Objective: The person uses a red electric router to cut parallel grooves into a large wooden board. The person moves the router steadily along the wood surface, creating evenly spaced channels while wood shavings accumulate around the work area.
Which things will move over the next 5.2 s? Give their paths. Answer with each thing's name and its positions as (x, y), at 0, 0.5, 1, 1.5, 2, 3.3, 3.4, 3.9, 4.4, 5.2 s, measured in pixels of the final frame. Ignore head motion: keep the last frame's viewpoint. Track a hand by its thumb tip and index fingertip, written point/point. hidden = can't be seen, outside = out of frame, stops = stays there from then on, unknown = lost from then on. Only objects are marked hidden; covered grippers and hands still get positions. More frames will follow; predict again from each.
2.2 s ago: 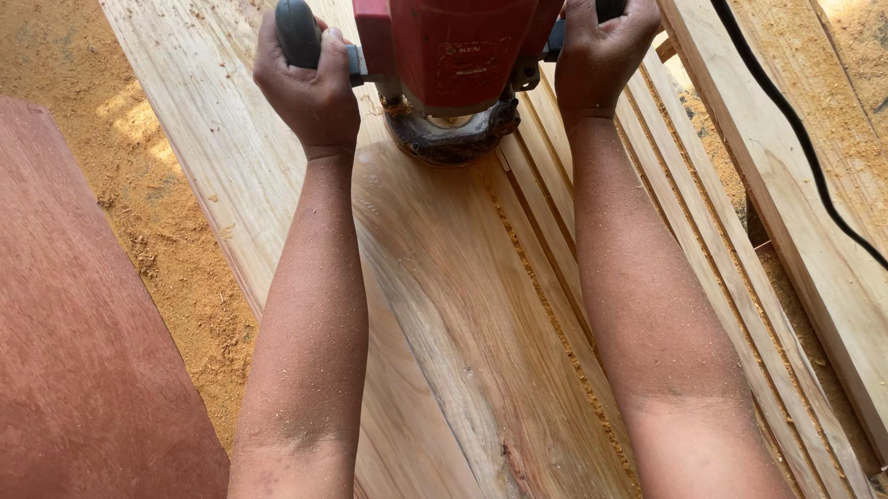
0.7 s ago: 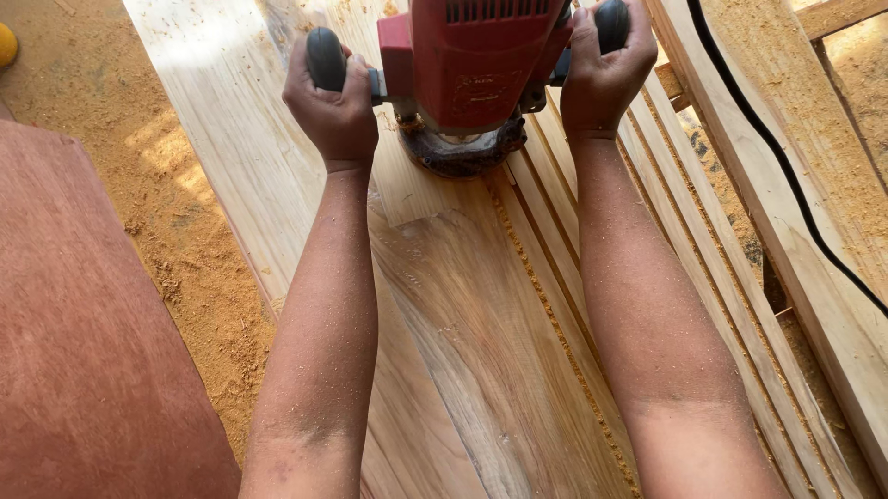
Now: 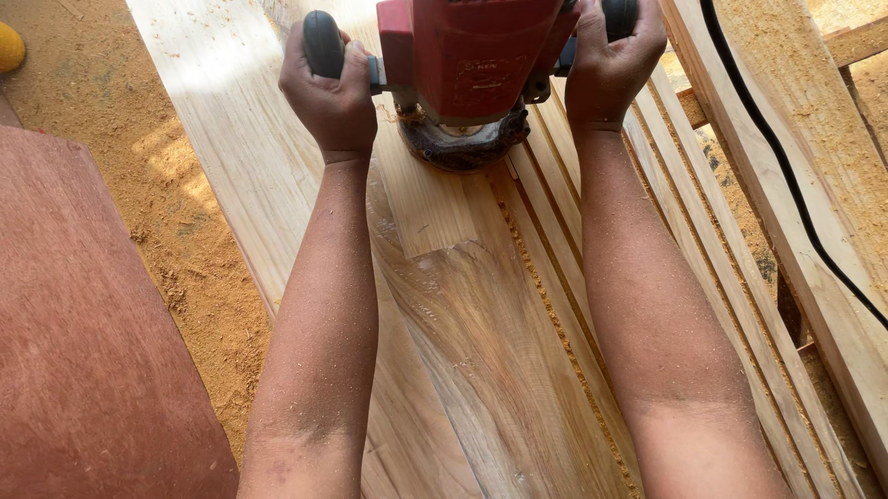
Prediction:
red electric router: (469, 65) (456, 37) (439, 4) outside outside outside outside outside outside outside
left hand: (350, 46)/(347, 48) (337, 12)/(330, 13) outside outside outside outside outside outside outside outside
right hand: outside/(598, 5) outside outside outside outside outside outside outside outside outside

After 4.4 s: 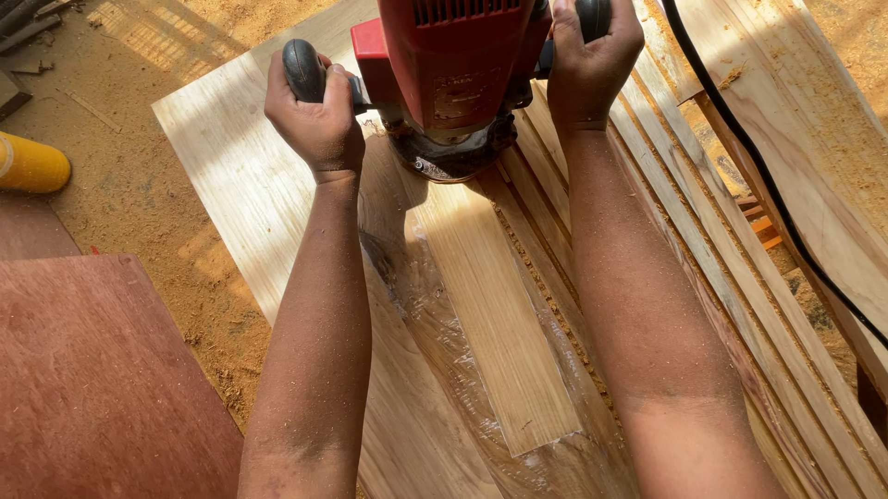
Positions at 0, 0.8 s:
red electric router: (452, 78) (426, 41)
left hand: (331, 69)/(325, 70) (304, 20)/(298, 25)
right hand: (561, 2)/(570, 8) outside

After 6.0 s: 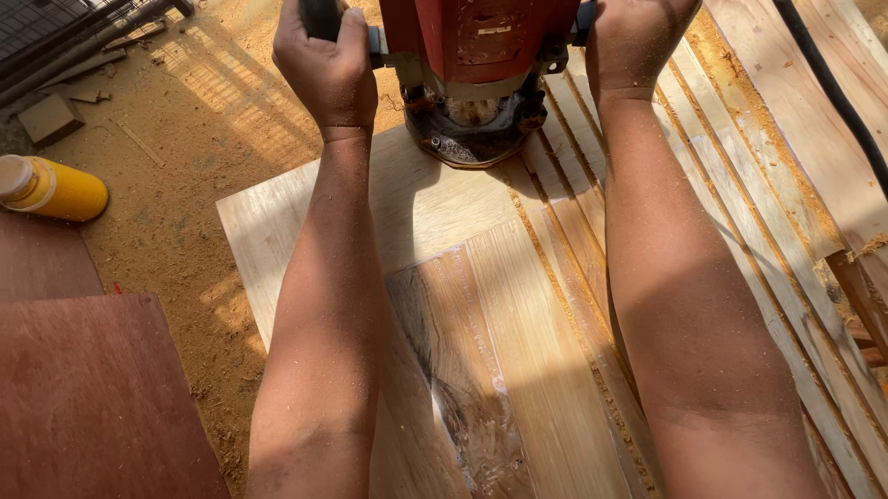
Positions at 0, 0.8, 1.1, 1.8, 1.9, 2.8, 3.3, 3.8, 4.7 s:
red electric router: (475, 58) (476, 47) (476, 44) (473, 33) (472, 36) (473, 39) (479, 48) (479, 52) (491, 63)
left hand: (350, 8)/(345, 15) (349, 3)/(344, 16) (352, 4)/(346, 15) outside/(344, 7) outside/(345, 5) outside/(343, 25) outside/(348, 33) outside/(351, 43) (353, 1)/(359, 52)

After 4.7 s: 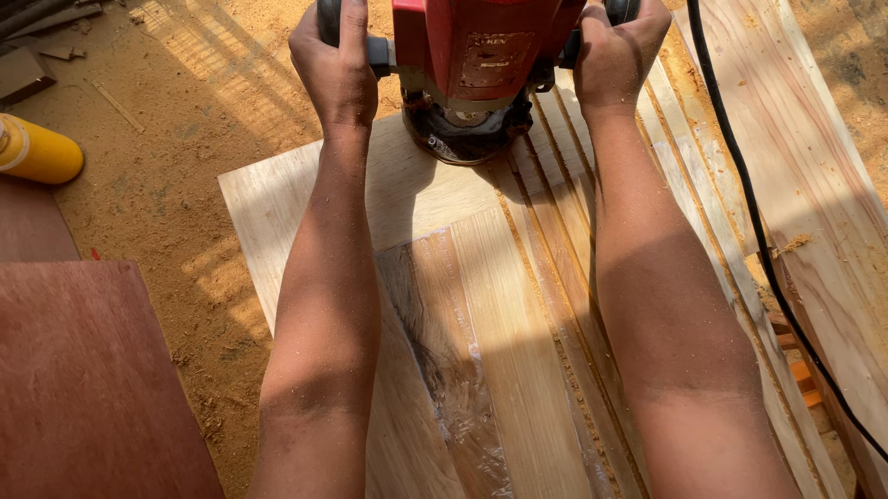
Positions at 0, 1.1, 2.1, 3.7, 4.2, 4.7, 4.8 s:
red electric router: (477, 62) (485, 91) (523, 150) hidden (577, 341) (583, 343) (590, 357)
left hand: outside/(356, 45) (363, 23)/(363, 63) (403, 107)/(397, 142) unknown
right hand: (592, 9)/(614, 2) (608, 28)/(625, 31) (632, 110)/(641, 119) unknown

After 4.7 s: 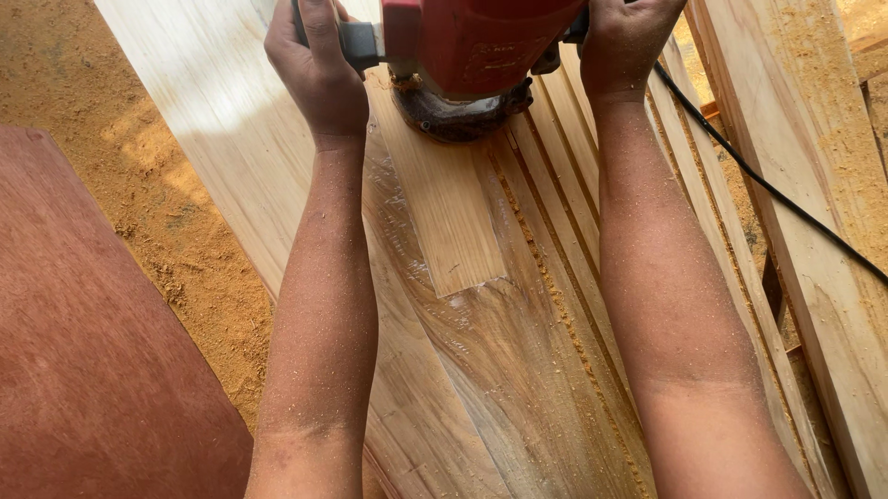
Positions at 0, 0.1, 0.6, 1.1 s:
red electric router: (472, 51) (478, 62) (504, 108) (504, 128)
left hand: outside/(340, 31) (318, 18)/(349, 51) (351, 86)/(374, 111) (360, 109)/(384, 131)
right hand: outside outside (623, 49)/(651, 48) (622, 62)/(651, 63)

